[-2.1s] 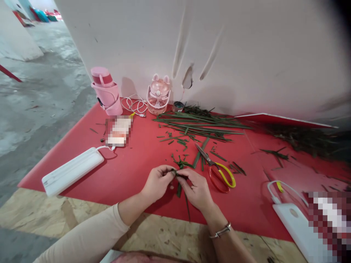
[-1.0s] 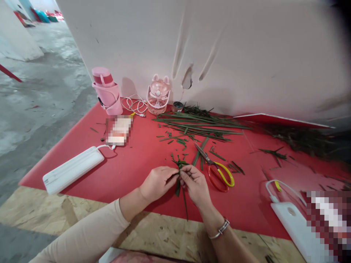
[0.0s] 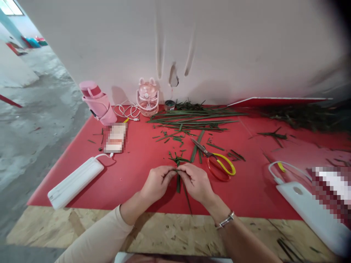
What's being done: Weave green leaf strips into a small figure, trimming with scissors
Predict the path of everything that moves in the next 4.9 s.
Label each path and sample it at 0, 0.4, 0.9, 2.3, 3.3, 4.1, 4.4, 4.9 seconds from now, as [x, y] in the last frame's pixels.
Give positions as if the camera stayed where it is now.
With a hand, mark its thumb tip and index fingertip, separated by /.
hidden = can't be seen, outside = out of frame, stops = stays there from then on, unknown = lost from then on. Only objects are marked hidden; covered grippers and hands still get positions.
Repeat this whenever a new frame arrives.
small folded green leaf piece: [177, 169] [195, 155] [192, 157] [212, 157] [178, 174] [175, 175] [175, 175] [174, 172]
left hand: [176, 171]/[178, 174] [179, 162]/[172, 156] [182, 168]/[178, 158] [168, 154]/[165, 150] [172, 159]/[172, 157] [170, 163]/[168, 160] stops
right hand: [181, 171]/[176, 171] [199, 154]/[196, 154] [198, 156]/[194, 156] [210, 158]/[208, 156] [184, 173]/[178, 176] [180, 175]/[176, 179] [180, 175]/[175, 178] [180, 173]/[174, 172]

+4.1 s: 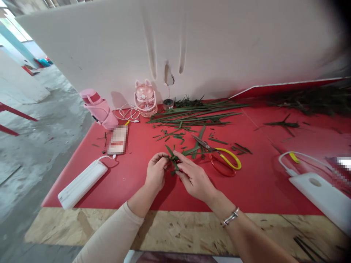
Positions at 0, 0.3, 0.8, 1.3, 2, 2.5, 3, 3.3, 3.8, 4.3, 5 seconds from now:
left hand: [169, 160]/[167, 157] [170, 159]/[169, 158] [171, 158]/[168, 158] [173, 159]/[171, 159] [174, 160]/[175, 161] [178, 161]/[178, 163] [179, 164]/[177, 163] [176, 160]/[176, 159] [176, 161]/[177, 160] [173, 158]/[172, 163] [179, 161]/[174, 166]
right hand: [179, 171]/[176, 176] [180, 171]/[175, 174] [179, 169]/[173, 168] [179, 168]/[174, 169] [180, 168]/[175, 170] [181, 168]/[176, 170] [183, 168]/[177, 169] stops

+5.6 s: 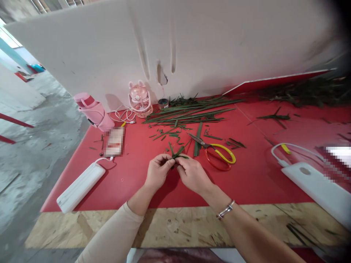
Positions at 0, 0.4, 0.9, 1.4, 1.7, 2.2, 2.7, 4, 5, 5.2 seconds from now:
woven green leaf figure: [175, 156] [174, 156] [170, 153] [173, 156] [174, 160] [174, 158] [174, 159] [177, 164] [176, 162] [176, 160]
left hand: [175, 160]/[172, 161] [172, 159]/[171, 164] [166, 153]/[167, 158] [174, 160]/[174, 161] [176, 163]/[175, 160] [172, 162]/[174, 157] [173, 160]/[174, 156] stops
right hand: [179, 164]/[173, 165] [179, 164]/[172, 164] [183, 160]/[180, 159] [181, 159]/[177, 158] stops

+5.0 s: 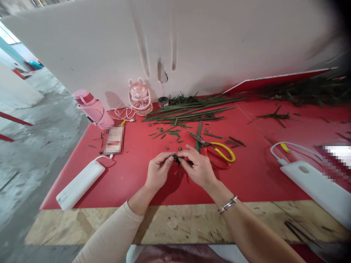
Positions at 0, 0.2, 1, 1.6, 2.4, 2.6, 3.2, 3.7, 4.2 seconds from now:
woven green leaf figure: [177, 159] [176, 158] [176, 158] [168, 150] [172, 158] [171, 160] [171, 163] [173, 164] [171, 160]
left hand: [175, 159]/[176, 154] [176, 159]/[173, 153] [173, 160]/[174, 151] [162, 153]/[158, 152] [164, 156]/[163, 156] [164, 157]/[164, 157] [166, 160]/[166, 158] [168, 162]/[167, 160] [168, 161]/[167, 159]
right hand: [181, 158]/[177, 158] [181, 157]/[178, 158] [181, 157]/[178, 158] [201, 147]/[201, 142] [191, 160]/[189, 164] [187, 165]/[181, 167] [181, 165]/[179, 169] [179, 164]/[177, 169] [180, 161]/[176, 162]

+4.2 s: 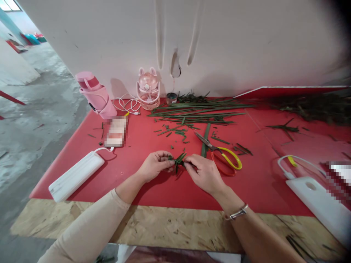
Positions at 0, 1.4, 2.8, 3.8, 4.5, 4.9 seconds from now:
woven green leaf figure: [178, 161] [179, 162] [178, 157] [175, 153] [172, 159] [176, 159]
left hand: [176, 163]/[173, 160] [177, 165]/[174, 156] [177, 162]/[179, 163] [176, 156]/[175, 157] [172, 161]/[165, 166] [174, 157]/[167, 163]
right hand: [187, 163]/[182, 164] [186, 162]/[181, 164] [177, 162]/[180, 165] [176, 163]/[182, 172] [189, 195]/[180, 183] [179, 167]/[181, 169]

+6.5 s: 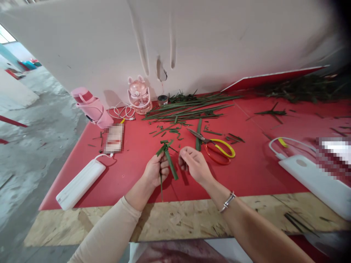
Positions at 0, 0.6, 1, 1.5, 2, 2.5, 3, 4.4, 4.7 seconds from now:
woven green leaf figure: [166, 150] [175, 147] [165, 155] [166, 159] [172, 153] [177, 155] [178, 156] [174, 158] [171, 154]
left hand: [166, 150]/[161, 159] [167, 149]/[173, 151] [168, 153]/[170, 151] [167, 157]/[174, 164] [173, 157]/[172, 149] [173, 161]/[173, 153] [172, 163]/[173, 156] [175, 159]/[173, 157] [169, 155]/[170, 156]
right hand: [179, 152]/[179, 159] [179, 156]/[183, 165] [172, 167]/[178, 172] [179, 156]/[177, 156] [182, 155]/[182, 156] [187, 153]/[179, 151] [181, 155]/[178, 154] [177, 157]/[178, 162] [175, 157]/[174, 161]

